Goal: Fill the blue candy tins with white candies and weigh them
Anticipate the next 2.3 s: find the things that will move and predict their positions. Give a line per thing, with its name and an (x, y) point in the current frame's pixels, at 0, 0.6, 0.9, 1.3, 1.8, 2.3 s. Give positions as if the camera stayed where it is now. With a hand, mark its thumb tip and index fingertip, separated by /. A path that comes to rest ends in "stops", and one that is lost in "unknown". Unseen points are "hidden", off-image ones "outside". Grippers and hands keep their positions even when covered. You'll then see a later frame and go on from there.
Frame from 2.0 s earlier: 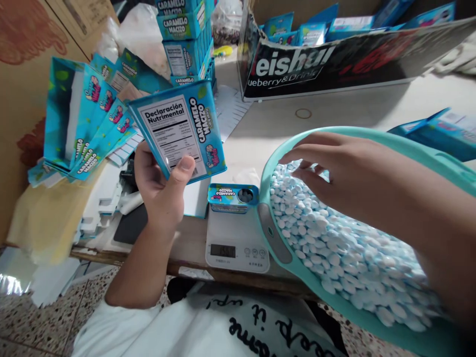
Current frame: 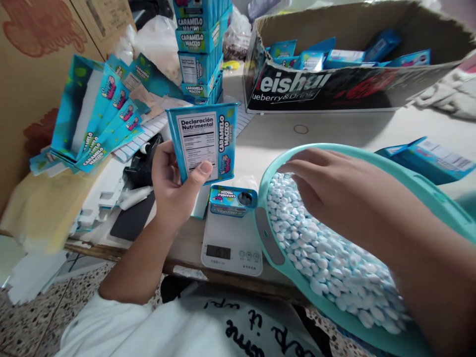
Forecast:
right hand: (292, 181)/(271, 181) (244, 213)/(239, 203) (245, 215)/(238, 205) stops

